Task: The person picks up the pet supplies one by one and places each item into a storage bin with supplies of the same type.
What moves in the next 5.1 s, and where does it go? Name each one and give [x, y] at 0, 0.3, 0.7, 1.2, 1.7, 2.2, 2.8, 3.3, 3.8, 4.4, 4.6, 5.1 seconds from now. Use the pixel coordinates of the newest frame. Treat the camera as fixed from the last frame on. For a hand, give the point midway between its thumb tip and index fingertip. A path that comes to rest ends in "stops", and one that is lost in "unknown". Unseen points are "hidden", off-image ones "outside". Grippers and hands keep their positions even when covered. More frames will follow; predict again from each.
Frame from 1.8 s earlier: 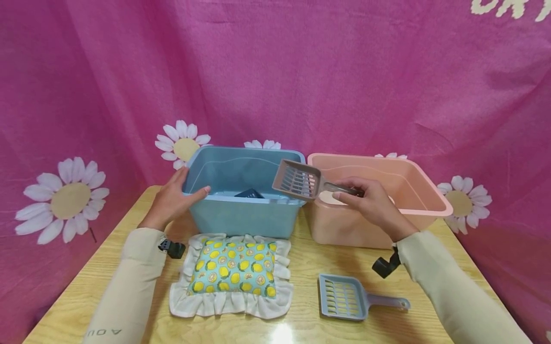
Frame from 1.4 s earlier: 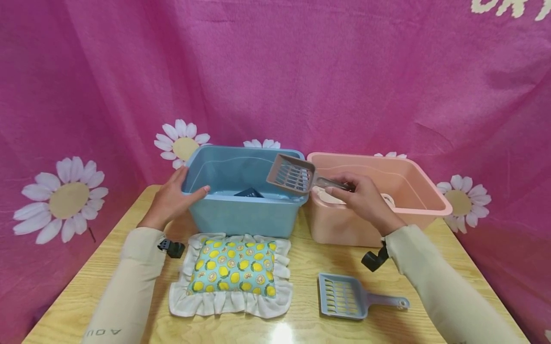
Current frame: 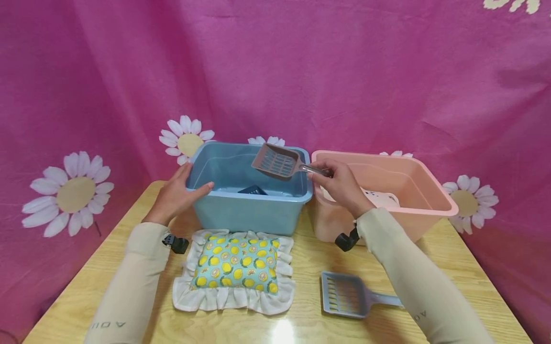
brown litter scoop: [288, 164] [285, 165] [279, 165] [274, 163] [269, 161] [263, 162] [262, 167] [261, 174] [260, 178] [250, 191] stops
right hand: [310, 172] [307, 172] [302, 172] [297, 169] [292, 166] [285, 168] [284, 170] [282, 174] [280, 177] stops

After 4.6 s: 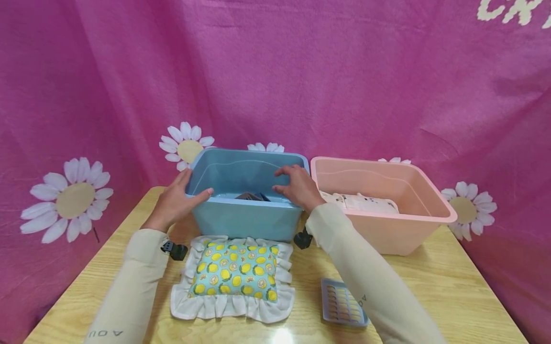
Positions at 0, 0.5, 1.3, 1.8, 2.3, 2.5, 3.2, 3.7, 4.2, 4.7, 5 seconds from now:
right hand: [277, 181] [277, 182] [292, 177] [307, 185] [319, 195] [322, 199] [351, 221] [362, 235] [365, 246] [369, 251] [371, 256]

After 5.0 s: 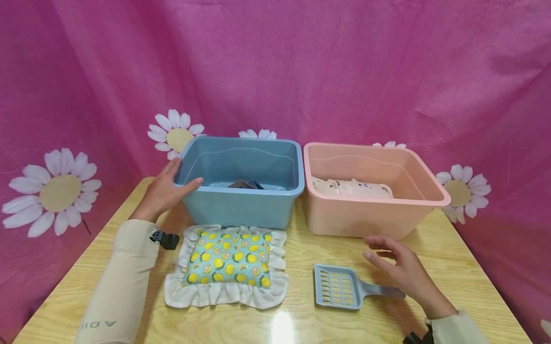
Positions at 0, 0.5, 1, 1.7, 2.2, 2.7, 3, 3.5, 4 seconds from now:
right hand: [364, 243] [368, 251] [369, 259] [370, 267] [372, 270] [372, 273] [371, 275] [367, 280] [367, 282]

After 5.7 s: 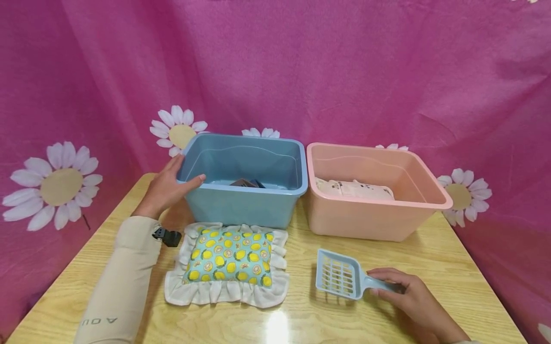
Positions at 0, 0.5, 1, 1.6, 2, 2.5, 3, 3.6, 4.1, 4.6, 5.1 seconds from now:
light blue litter scoop: [352, 278] [352, 271] [350, 259] [347, 242] [345, 236] [343, 225] [338, 211] [333, 199] [329, 187] [326, 181] [323, 176]
right hand: [369, 278] [370, 271] [370, 260] [367, 247] [367, 241] [363, 230] [359, 219] [354, 208] [351, 197] [348, 191] [346, 186]

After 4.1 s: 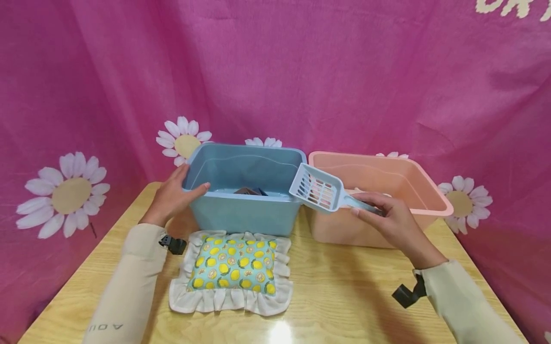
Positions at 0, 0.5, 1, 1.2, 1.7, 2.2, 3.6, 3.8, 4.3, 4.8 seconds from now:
light blue litter scoop: [331, 193] [328, 187] [324, 183] [324, 180] [324, 174] [320, 169] [293, 166] [289, 164] [282, 162] [277, 164]
right hand: [352, 203] [349, 198] [348, 193] [346, 192] [346, 186] [340, 182] [313, 176] [309, 175] [303, 171] [299, 173]

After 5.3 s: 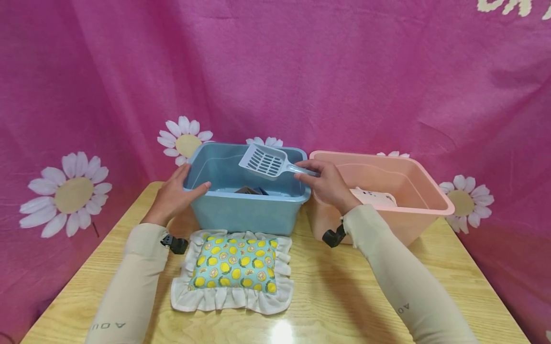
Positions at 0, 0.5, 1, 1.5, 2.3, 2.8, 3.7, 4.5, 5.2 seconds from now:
light blue litter scoop: [275, 163] [267, 163] [259, 164] [253, 165] [254, 171] [254, 173] [253, 175] [248, 190] [248, 190]
right hand: [297, 172] [288, 171] [280, 170] [273, 170] [273, 174] [273, 176] [272, 175] [271, 173] [275, 168]

